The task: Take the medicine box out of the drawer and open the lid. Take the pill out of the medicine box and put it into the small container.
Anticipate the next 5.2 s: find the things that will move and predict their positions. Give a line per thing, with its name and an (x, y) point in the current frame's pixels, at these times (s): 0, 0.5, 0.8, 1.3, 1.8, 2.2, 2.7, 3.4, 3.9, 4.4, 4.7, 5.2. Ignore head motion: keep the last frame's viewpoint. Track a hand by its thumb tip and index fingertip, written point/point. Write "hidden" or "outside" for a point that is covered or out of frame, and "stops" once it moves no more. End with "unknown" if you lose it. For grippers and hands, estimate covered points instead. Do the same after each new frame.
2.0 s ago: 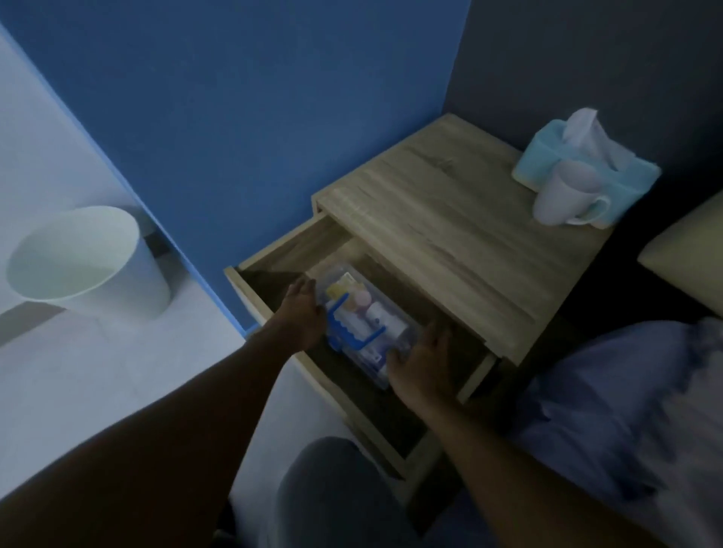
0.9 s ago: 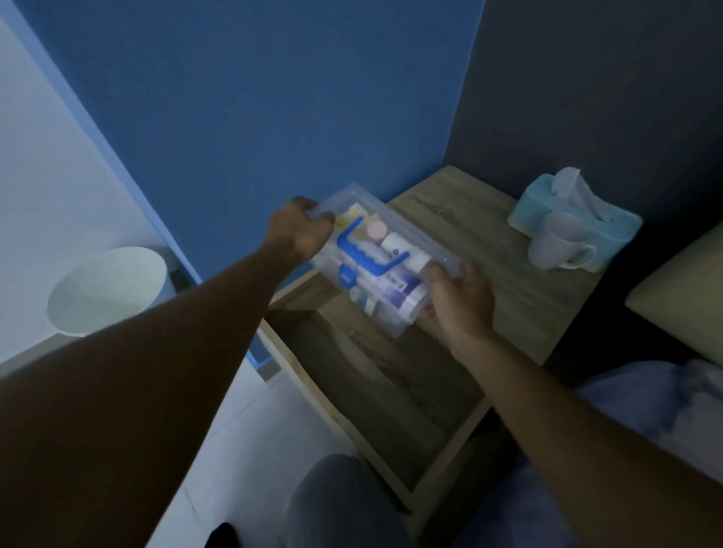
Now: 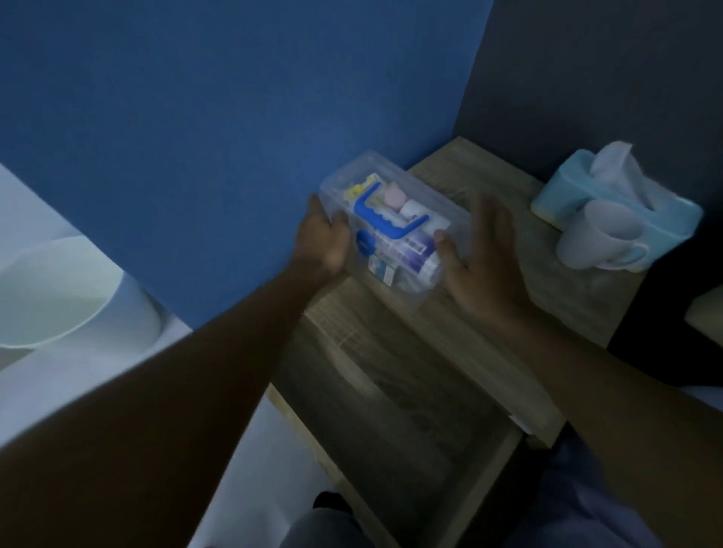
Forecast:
small round pink lid: (394, 197) (394, 197) (394, 197) (394, 197) (394, 197) (394, 197) (392, 192) (430, 190) (535, 196) (622, 234) (628, 226) (636, 215)
small clear round container: hidden hidden hidden hidden hidden hidden hidden hidden (532, 217) (604, 254) (588, 250) (543, 285)
left hand: (338, 211)/(319, 194) (375, 225)/(371, 243) (360, 244)/(356, 239) (366, 268)/(360, 234) (357, 269)/(358, 204) (353, 265)/(358, 202) (358, 261)/(358, 204) (367, 249)/(369, 198) (498, 194)/(535, 205) (558, 213)/(605, 217) (543, 237)/(594, 247) (523, 282)/(531, 265)
right hand: (437, 231)/(473, 190) (406, 265)/(445, 207) (406, 272)/(445, 207) (405, 275)/(436, 204) (494, 148)/(485, 147) (496, 197)/(544, 163) (388, 198)/(381, 181) (425, 200)/(420, 179) (541, 201)/(514, 176) (614, 201)/(597, 189) (587, 236)/(574, 194) (630, 226)/(608, 188)

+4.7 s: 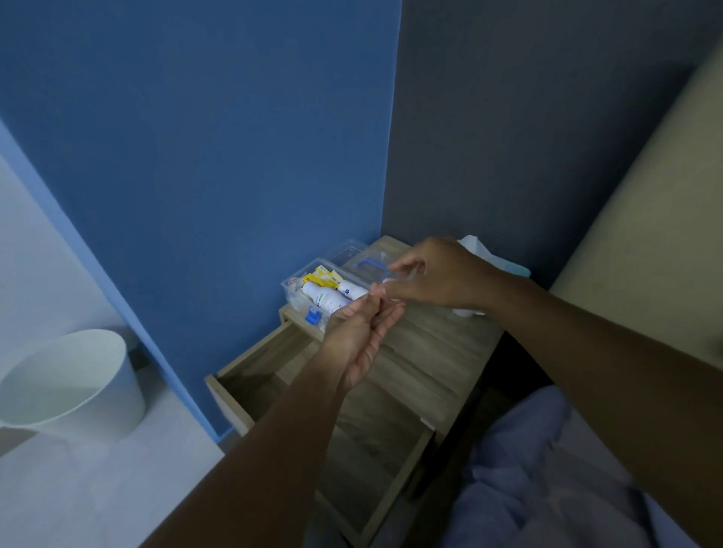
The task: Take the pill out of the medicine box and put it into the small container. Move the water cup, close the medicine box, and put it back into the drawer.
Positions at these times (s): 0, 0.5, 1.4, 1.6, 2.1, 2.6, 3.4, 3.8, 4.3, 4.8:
white mug: (465, 311) (465, 311) (465, 311) (465, 311) (465, 311) (467, 291) (445, 311) (441, 322) (436, 322) (444, 321)
small round pink lid: (401, 281) (416, 277) (435, 363) stops
small clear round container: (386, 292) (395, 315) (411, 345) stops
left hand: (379, 290)/(396, 291) (388, 316)/(395, 307) (410, 345)/(411, 338) (413, 349)/(412, 338) (405, 374)/(391, 345) (403, 374)/(386, 353) (403, 375)/(387, 347) (402, 376)/(389, 347) (393, 382)/(377, 359) (325, 335)/(307, 302)
right hand: (380, 286)/(386, 270) (420, 282)/(409, 266) (430, 373)/(441, 349) (432, 374)/(442, 350) (460, 356)/(464, 335) (454, 294)/(482, 273) (431, 316)/(447, 281) (425, 327)/(443, 293) (418, 319)/(441, 294) (378, 285)/(387, 290)

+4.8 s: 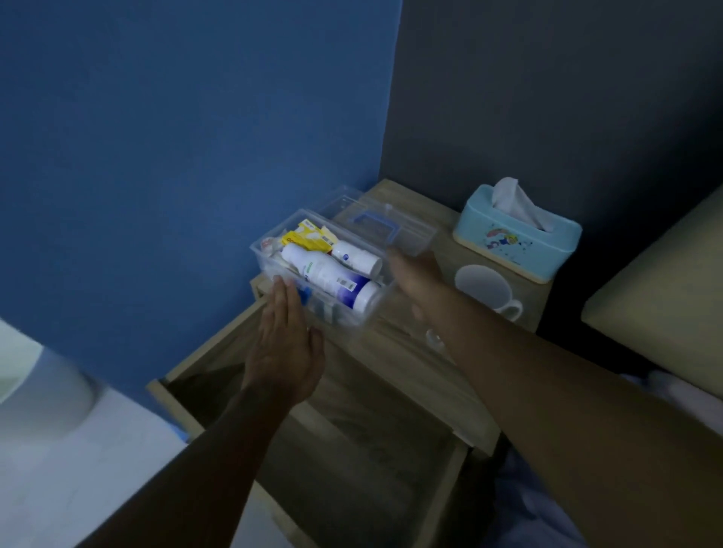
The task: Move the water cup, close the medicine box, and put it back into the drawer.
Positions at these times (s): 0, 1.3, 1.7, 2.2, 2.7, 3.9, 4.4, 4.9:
clear plastic medicine box with blue handle: (325, 269) (324, 258) (325, 259) (325, 257) (326, 257) (329, 275) (324, 355) (316, 408)
left hand: (318, 323)/(288, 276) (311, 297)/(293, 282) (303, 294)/(285, 278) (301, 286)/(291, 275) (310, 304)/(294, 274) (278, 237)/(267, 246) (256, 309)/(243, 311) (263, 383)/(244, 383)
right hand: (389, 248)/(398, 254) (344, 299)/(340, 265) (345, 302)/(341, 267) (344, 301)/(341, 267) (345, 302)/(339, 268) (373, 267)/(391, 273) (382, 353)/(412, 338) (370, 416)/(379, 410)

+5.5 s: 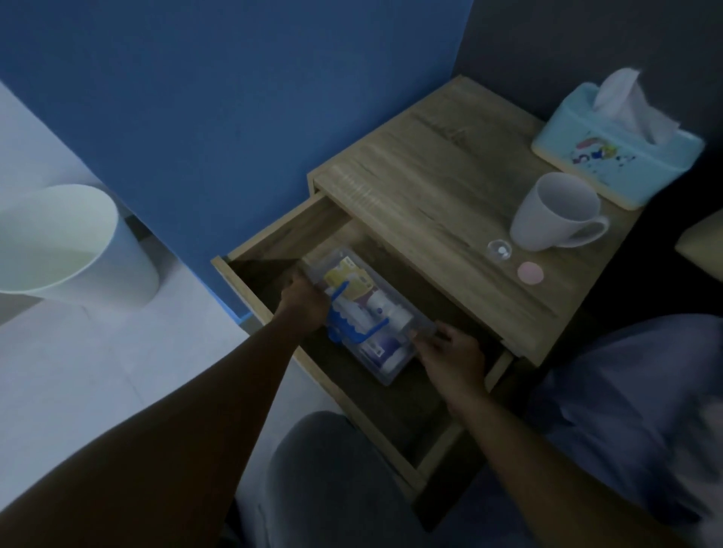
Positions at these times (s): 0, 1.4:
clear plastic medicine box with blue handle: (365, 314) (389, 291)
wooden drawer: (361, 337) (375, 312)
left hand: (325, 288)/(312, 272) (340, 305)/(307, 282)
right hand: (410, 332)/(422, 322) (481, 325)/(476, 291)

